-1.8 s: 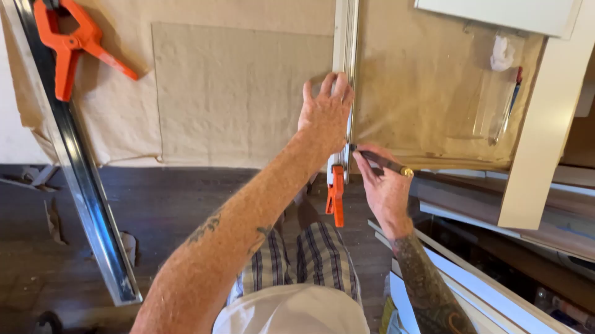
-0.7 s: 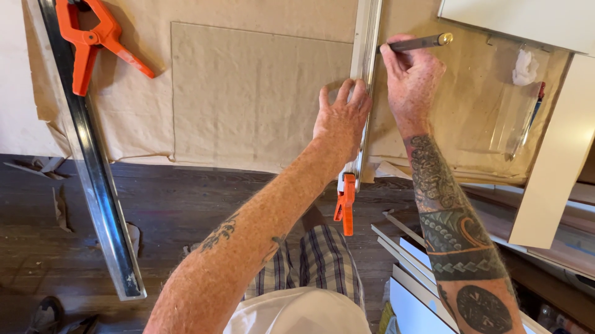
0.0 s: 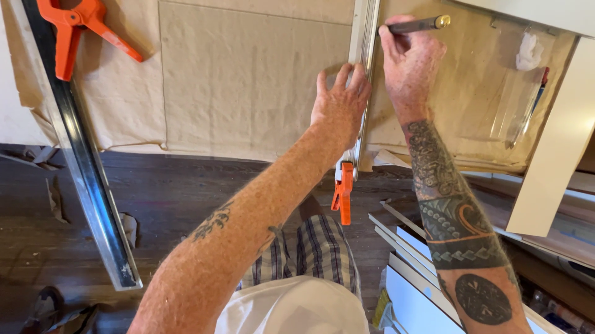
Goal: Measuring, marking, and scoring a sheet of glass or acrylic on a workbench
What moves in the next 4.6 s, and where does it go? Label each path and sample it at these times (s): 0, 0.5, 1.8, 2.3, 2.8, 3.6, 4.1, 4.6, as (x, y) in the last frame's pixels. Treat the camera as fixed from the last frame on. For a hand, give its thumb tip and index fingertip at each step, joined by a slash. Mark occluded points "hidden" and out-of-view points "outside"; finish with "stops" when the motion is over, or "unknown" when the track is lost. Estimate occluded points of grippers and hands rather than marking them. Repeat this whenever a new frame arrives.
glass cutter with brass cap: (415, 26) (409, 48) (446, 101) (445, 86) stops
small orange spring clamp: (344, 191) (344, 191) (344, 191) (344, 191) (338, 182) (409, 108) (410, 95) (409, 96)
short aluminum straightedge: (362, 54) (362, 54) (362, 54) (362, 54) (362, 54) (362, 54) (368, 75) (340, 82)
left hand: (346, 131)/(367, 80) (342, 133)/(368, 78) (359, 144)/(365, 85) (356, 143)/(363, 83) (357, 141)/(365, 84) (366, 126)/(360, 94) (361, 178)/(338, 159) (298, 161)/(308, 166)
right hand: (385, 24)/(382, 28) (382, 47)/(382, 49) (422, 133)/(441, 131) (420, 144)/(426, 166) (322, 195)/(327, 194) (404, 127)/(432, 113) (402, 118)/(435, 89) (418, 172)/(426, 159)

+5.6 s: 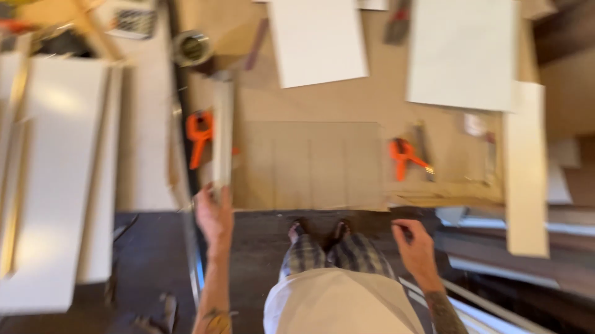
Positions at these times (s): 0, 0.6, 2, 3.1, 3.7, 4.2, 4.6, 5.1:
short aluminum straightedge: (223, 139) (234, 137) (227, 121) (229, 133) stops
clear glass sheet: (311, 165) (311, 165) (311, 165) (326, 165) (324, 164) (333, 161) (325, 155) (319, 142)
red and black pliers: (399, 20) (399, 20) (399, 20) (414, 25) (462, 178) (449, 168) (460, 157) (459, 147)
left hand: (224, 189)/(213, 185) (272, 202)/(248, 183) (233, 186)/(227, 168) (327, 214)/(321, 213) (323, 210)/(318, 206) (327, 199)/(320, 192) (326, 211)/(317, 199) (320, 207)/(314, 192)
right hand: (397, 228)/(395, 224) (424, 202)/(423, 199) (396, 171)/(393, 168) (413, 13)/(412, 23) (453, 191)/(441, 189) (452, 181)/(457, 188) (471, 166)/(464, 157) (467, 158)/(472, 145)

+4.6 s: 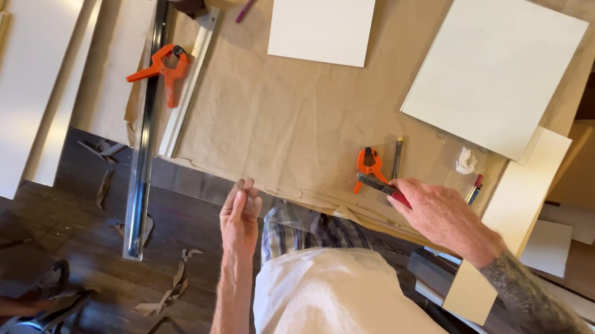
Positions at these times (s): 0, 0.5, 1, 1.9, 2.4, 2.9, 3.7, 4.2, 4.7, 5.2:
clear glass sheet: (256, 139) (229, 123) (222, 122) (222, 123) (233, 124) (231, 125) (214, 135) (167, 180) (183, 173) (197, 143)
red and black pliers: (388, 190) (371, 179) (360, 172) (361, 171) (361, 173) (360, 172) (346, 184) (304, 208) (319, 191) (438, 178)
left hand: (242, 195)/(240, 181) (214, 191)/(216, 174) (207, 185)/(209, 168) (216, 182)/(216, 165) (223, 179)/(222, 164) (224, 180)/(224, 165) (207, 200)/(208, 185) (173, 256)/(171, 240) (182, 243)/(179, 227) (203, 200)/(203, 187)
right hand: (394, 204)/(398, 192) (377, 195)/(393, 183) (367, 185)/(385, 178) (361, 181)/(369, 176) (357, 181)/(367, 180) (358, 177)/(366, 179) (346, 193)/(354, 191) (303, 216)/(311, 209) (317, 201)/(324, 199) (439, 188)/(441, 192)

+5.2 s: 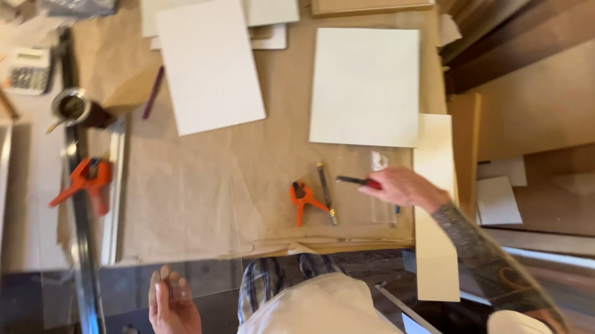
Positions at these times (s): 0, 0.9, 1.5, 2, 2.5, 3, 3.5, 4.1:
clear glass sheet: (144, 232) (210, 203) stops
red and black pliers: (363, 183) (400, 190) (359, 214) (347, 203) stops
thin glass strip: (338, 178) (371, 189) (334, 204) (298, 215) (371, 200) (465, 171) (458, 142) hidden
pale greenish square panel: (365, 87) (365, 87) (365, 87) (365, 87) (365, 87) (375, 84) (368, 86) (380, 75)
left hand: (158, 287)/(157, 273) (222, 249)/(232, 259) (329, 234)/(327, 226) (295, 219)/(296, 214) (373, 216)/(372, 207) (413, 153)/(410, 156) (403, 146)/(399, 153) (410, 140)/(407, 144)
right hand: (365, 192)/(371, 193) (397, 199)/(411, 202) (356, 222)/(361, 220) (340, 215)/(357, 201) (371, 200)/(373, 198) (469, 162)/(467, 165) (456, 133)/(454, 136) (447, 89)/(431, 99)

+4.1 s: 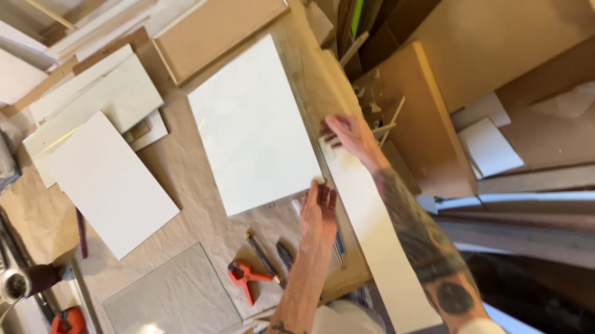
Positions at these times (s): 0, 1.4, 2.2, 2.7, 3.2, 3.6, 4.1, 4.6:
white rectangular board: (110, 184) (110, 184) (110, 184) (116, 183) (92, 248) (97, 312) outside outside
pale greenish square panel: (255, 128) (258, 124) (227, 148) stops
left hand: (315, 182)/(315, 185) (303, 283)/(297, 274) outside outside outside outside outside outside
right hand: (323, 117)/(320, 125) (321, 144)/(321, 132) (212, 198)/(218, 201) (160, 202)/(163, 197) (136, 246)/(131, 232) (125, 284)/(122, 272) (165, 304)/(169, 296) outside/(188, 332)

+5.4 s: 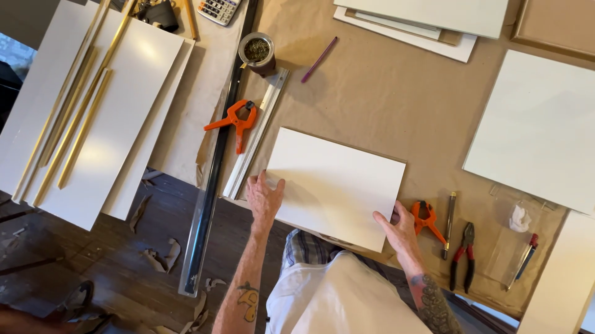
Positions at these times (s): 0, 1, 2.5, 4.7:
clear glass sheet: hidden (335, 162) (346, 190) (363, 170)
white rectangular board: (333, 188) (335, 161) (347, 178) (508, 84)
left hand: (282, 182)/(265, 172) (273, 162)/(263, 154) (283, 173)/(262, 158) (274, 153)/(281, 145)
right hand: (368, 211)/(393, 201) (400, 189)/(416, 176) (368, 197)/(361, 176) (533, 128)/(505, 95)

